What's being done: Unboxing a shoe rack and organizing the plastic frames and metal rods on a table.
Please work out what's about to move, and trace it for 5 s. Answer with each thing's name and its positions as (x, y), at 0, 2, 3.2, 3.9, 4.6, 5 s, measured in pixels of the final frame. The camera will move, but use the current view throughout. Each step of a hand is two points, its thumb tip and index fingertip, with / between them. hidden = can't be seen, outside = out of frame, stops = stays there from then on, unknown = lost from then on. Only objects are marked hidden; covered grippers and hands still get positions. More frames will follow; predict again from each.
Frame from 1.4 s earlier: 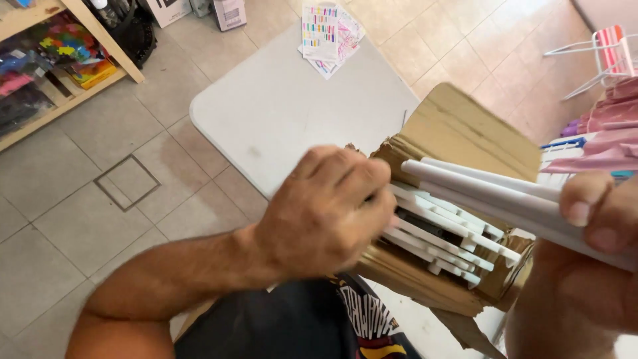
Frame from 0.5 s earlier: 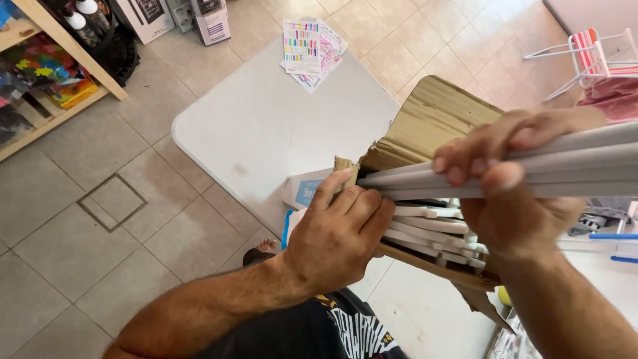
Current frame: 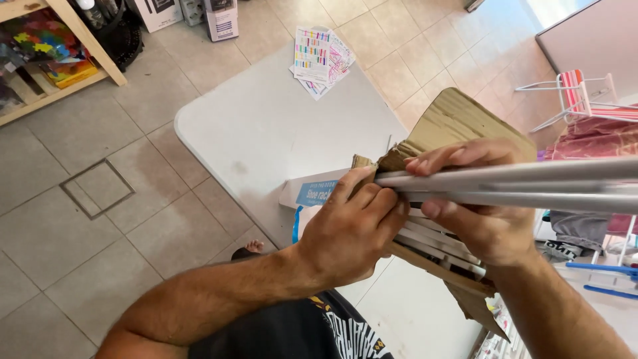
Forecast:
blue and white cardboard shoe rack box: (419, 209) (399, 239) (415, 201) (445, 207) (439, 250) (446, 293)
left hand: (378, 223)/(404, 201) (384, 267)/(384, 271) (327, 158)/(349, 131) (380, 239)/(407, 146) (359, 229)/(365, 225) (357, 244)/(386, 205)

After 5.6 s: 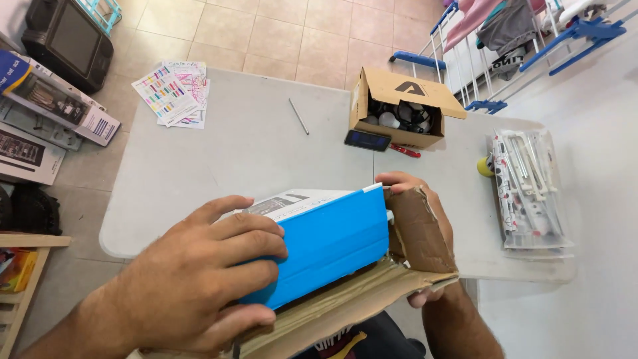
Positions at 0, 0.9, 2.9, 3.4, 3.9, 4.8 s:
blue and white cardboard shoe rack box: (319, 254) (312, 248) (269, 249) (299, 243) (295, 218) (279, 154)
left hand: (279, 321)/(262, 294) (275, 299)/(296, 255) (155, 357)/(179, 336) (191, 281)/(192, 265) (268, 288)/(236, 221) (297, 176)/(271, 116)
right hand: (420, 303)/(396, 192) (403, 311)/(395, 232) unknown

